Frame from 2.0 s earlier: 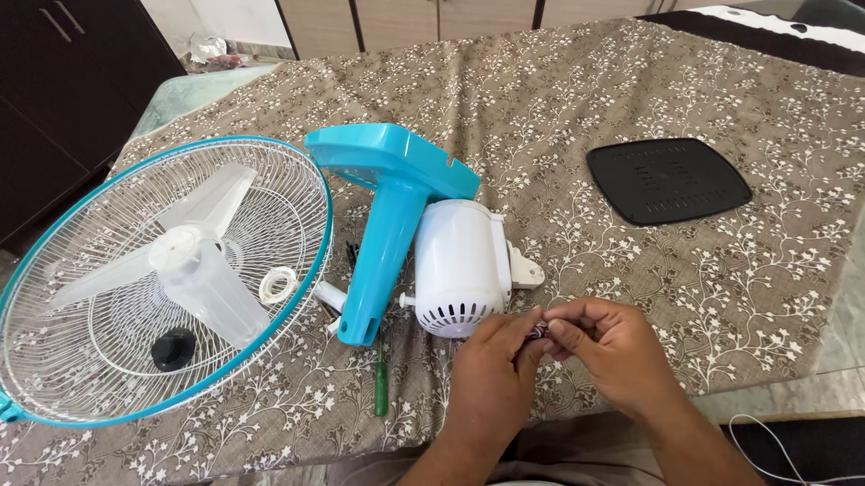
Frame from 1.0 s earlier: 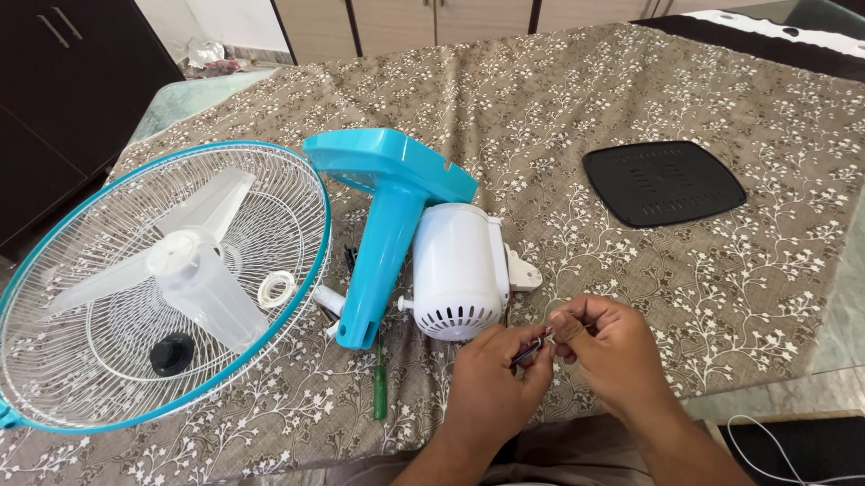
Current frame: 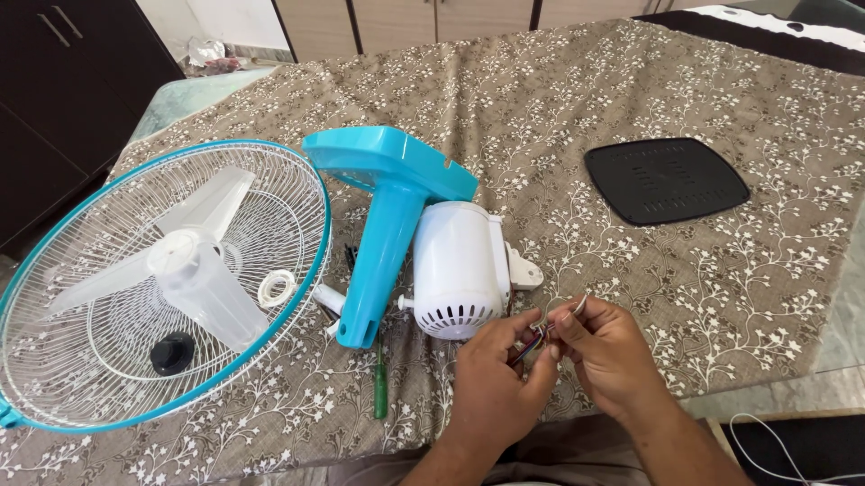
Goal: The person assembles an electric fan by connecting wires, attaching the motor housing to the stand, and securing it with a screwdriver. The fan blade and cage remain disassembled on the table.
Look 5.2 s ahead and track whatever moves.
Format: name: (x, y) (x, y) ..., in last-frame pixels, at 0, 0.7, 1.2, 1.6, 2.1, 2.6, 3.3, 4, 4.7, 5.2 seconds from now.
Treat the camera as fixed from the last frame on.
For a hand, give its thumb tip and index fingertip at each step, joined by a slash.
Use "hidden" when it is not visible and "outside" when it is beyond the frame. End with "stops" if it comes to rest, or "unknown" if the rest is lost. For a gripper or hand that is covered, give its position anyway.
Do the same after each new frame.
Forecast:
turquoise fan stand: (392, 204) (392, 204) (392, 204) (392, 204) (392, 204) (396, 196) (403, 162) (576, 166) (624, 211) (660, 197)
bundle of coloured motor wires: (535, 340) (535, 340) (528, 338) (539, 340) (542, 352) (547, 354) (556, 353) (540, 366) (472, 347) (572, 344)
left hand: (549, 353)/(535, 317) (545, 345)/(538, 328) (533, 342)/(528, 331) (546, 353)/(534, 335) (374, 305)/(339, 273) (387, 293)/(340, 268) (399, 236)/(399, 228) (573, 262)/(553, 225) (593, 312)/(566, 263) (574, 353)/(571, 330)
right hand: (565, 313)/(555, 319) (561, 320)/(550, 310) (583, 295)/(574, 300) (554, 317)/(539, 316) (570, 307)/(555, 306) (572, 307)/(559, 313) (586, 306)/(573, 312) (570, 312)/(559, 300) (616, 283)/(596, 278) (659, 259)/(635, 253)

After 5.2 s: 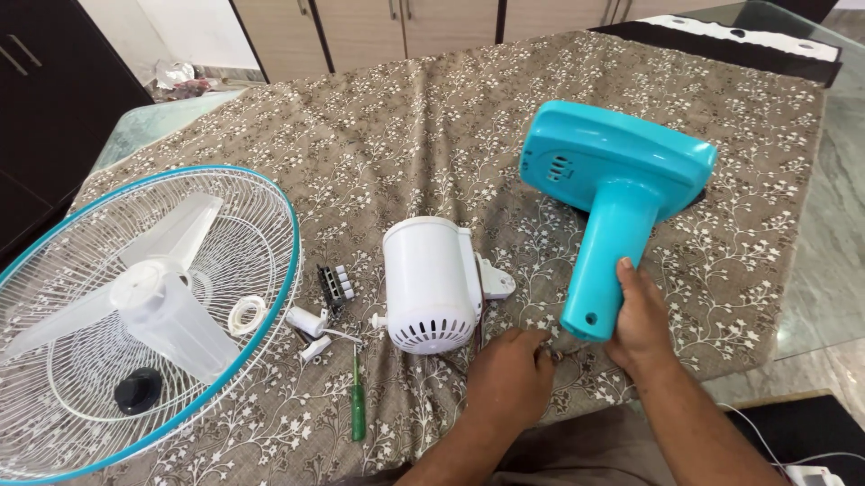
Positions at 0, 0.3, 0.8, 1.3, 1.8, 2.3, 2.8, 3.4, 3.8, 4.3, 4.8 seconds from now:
turquoise fan stand: (622, 200) (633, 195) (636, 193) (643, 200) (641, 199) (632, 206) (641, 216) (657, 226) (622, 201) (601, 191) (597, 191)
bundle of coloured motor wires: (546, 348) (560, 350) (530, 320) (535, 320) (548, 329) (538, 334) (534, 346) (505, 323) (517, 317) (503, 317) (516, 320)
left hand: (549, 357)/(545, 334) (569, 362)/(559, 342) (536, 328)/(530, 347) (535, 327)/(533, 338) (547, 338)/(540, 356) (553, 340)/(543, 354) (568, 355)/(525, 350) (538, 323)/(511, 333) (509, 322)/(522, 319) (500, 325)/(495, 323) (515, 336)/(509, 330)
right hand: (624, 259)/(602, 254) (615, 256)/(607, 247) (614, 280)/(611, 250) (613, 288)/(603, 255) (602, 288)/(589, 270) (577, 305)/(576, 274) (577, 309)/(579, 272) (555, 292)/(556, 282) (548, 261)/(543, 254) stops

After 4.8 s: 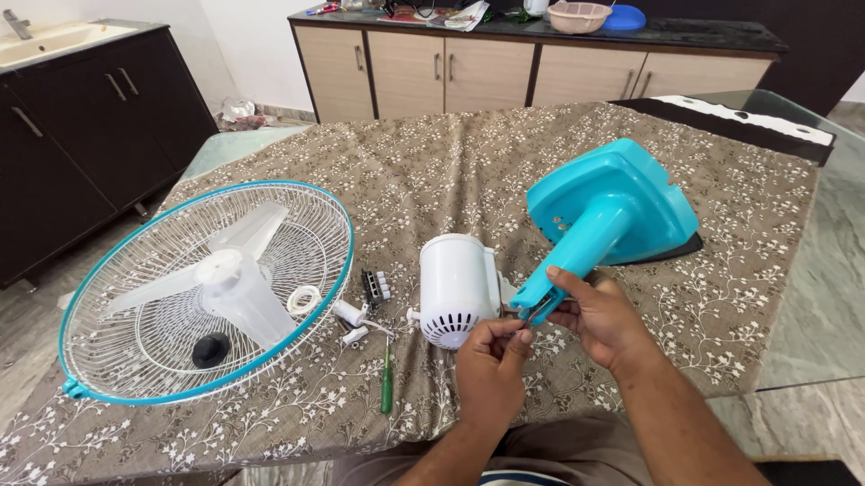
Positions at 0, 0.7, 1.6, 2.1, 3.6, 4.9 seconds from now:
bundle of coloured motor wires: (531, 315) (540, 321) (537, 324) (540, 330) (525, 347) (531, 349)
right hand: (555, 271)/(552, 271) (555, 286)/(552, 283) (559, 284)/(555, 283) (557, 289)/(556, 284) (551, 299)/(549, 290) (550, 300)/(545, 292)

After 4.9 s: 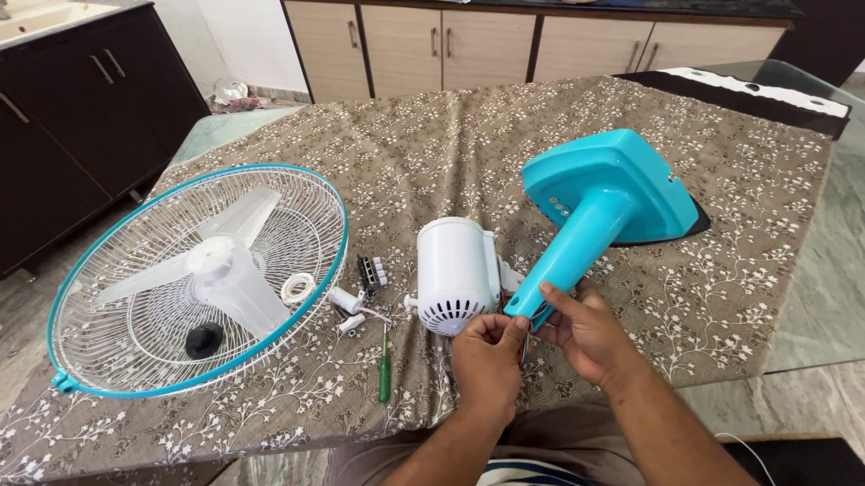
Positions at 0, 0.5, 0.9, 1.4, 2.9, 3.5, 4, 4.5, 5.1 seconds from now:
turquoise fan stand: (603, 211) (595, 208) (590, 203) (580, 200) (562, 201) stops
bundle of coloured motor wires: (528, 335) (522, 338) (539, 315) (533, 317) (536, 305) (514, 337) (518, 338) (544, 301) (536, 307)
green-handled screwdriver: (384, 371) (384, 371) (384, 371) (384, 371) (384, 371) (385, 354) (385, 340) (526, 327) (524, 338)
left hand: (524, 316)/(520, 327) (537, 338)/(529, 320) (534, 334)/(529, 321) (536, 324)/(523, 325) (544, 321)/(519, 287) (442, 310)/(431, 312) (384, 355)/(376, 334) (517, 339)/(518, 319) (523, 374)/(506, 352)
right hand: (549, 285)/(544, 276) (555, 277)/(554, 269) (560, 278)/(555, 266) (556, 282)/(547, 270) (546, 303)/(543, 270) (544, 298)/(549, 270) (555, 295)/(552, 269) (555, 297)/(542, 271) (546, 309)/(537, 276)

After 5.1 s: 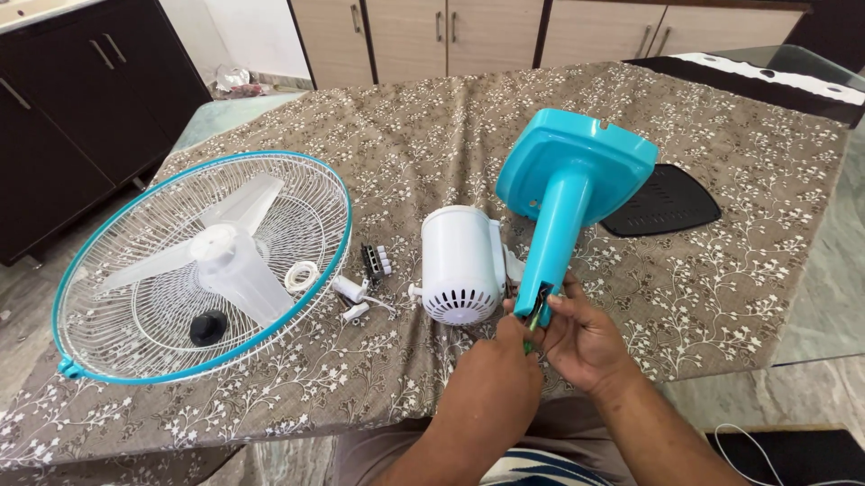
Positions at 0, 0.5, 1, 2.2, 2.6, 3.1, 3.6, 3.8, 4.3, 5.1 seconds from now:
turquoise fan stand: (568, 190) (568, 192) (563, 193) (560, 188) (539, 186) (545, 182) stops
bundle of coloured motor wires: (542, 297) (543, 297) (542, 297) (553, 289) (542, 282) (548, 280) (544, 271) stops
green-handled screwdriver: (530, 328) (528, 326) (528, 324) (544, 308) (537, 300) (545, 297) (542, 283) stops
left hand: (528, 364)/(511, 342) (522, 363)/(510, 348) (531, 353)/(517, 341) (545, 342)/(534, 327) (543, 328)/(529, 319) (549, 327)/(530, 324) (546, 326)/(533, 312) (551, 330)/(535, 320) (546, 330)/(532, 315) (549, 323)/(533, 316)
right hand: (552, 299)/(543, 265) (553, 297)/(544, 263) (552, 296)/(542, 267) (563, 280)/(558, 263) (562, 276)/(549, 259) (575, 252)/(520, 272) (567, 243)/(524, 267) (575, 235)/(525, 268) stops

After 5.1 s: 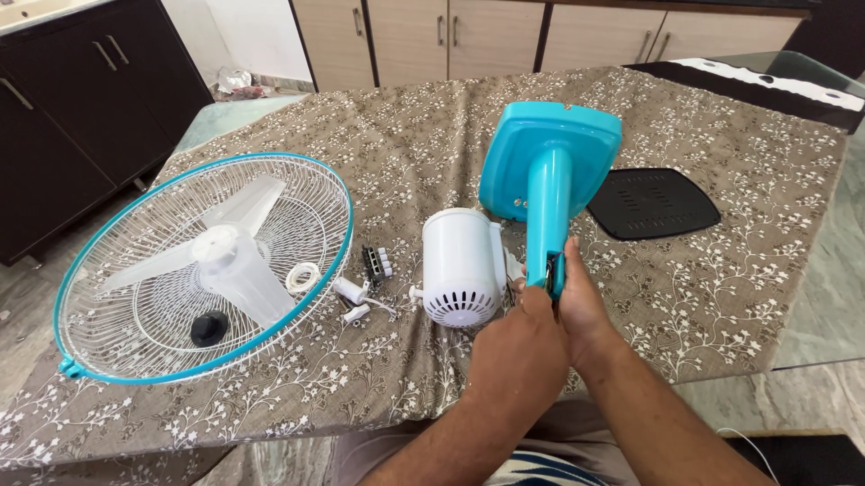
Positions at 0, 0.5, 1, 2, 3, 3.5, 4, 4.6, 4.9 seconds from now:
bundle of coloured motor wires: (553, 270) (541, 271) stops
left hand: (552, 323)/(536, 316) (547, 310)/(532, 308) (556, 321)/(533, 318) (542, 345)/(528, 323) (543, 326)/(525, 317) (546, 328)/(526, 314) (549, 321)/(530, 310) (547, 322)/(526, 312) (543, 312)/(526, 309)
right hand: (578, 238)/(527, 268) (562, 243)/(520, 272) (568, 246)/(525, 268) (557, 253)/(521, 283) (567, 255)/(525, 274) stops

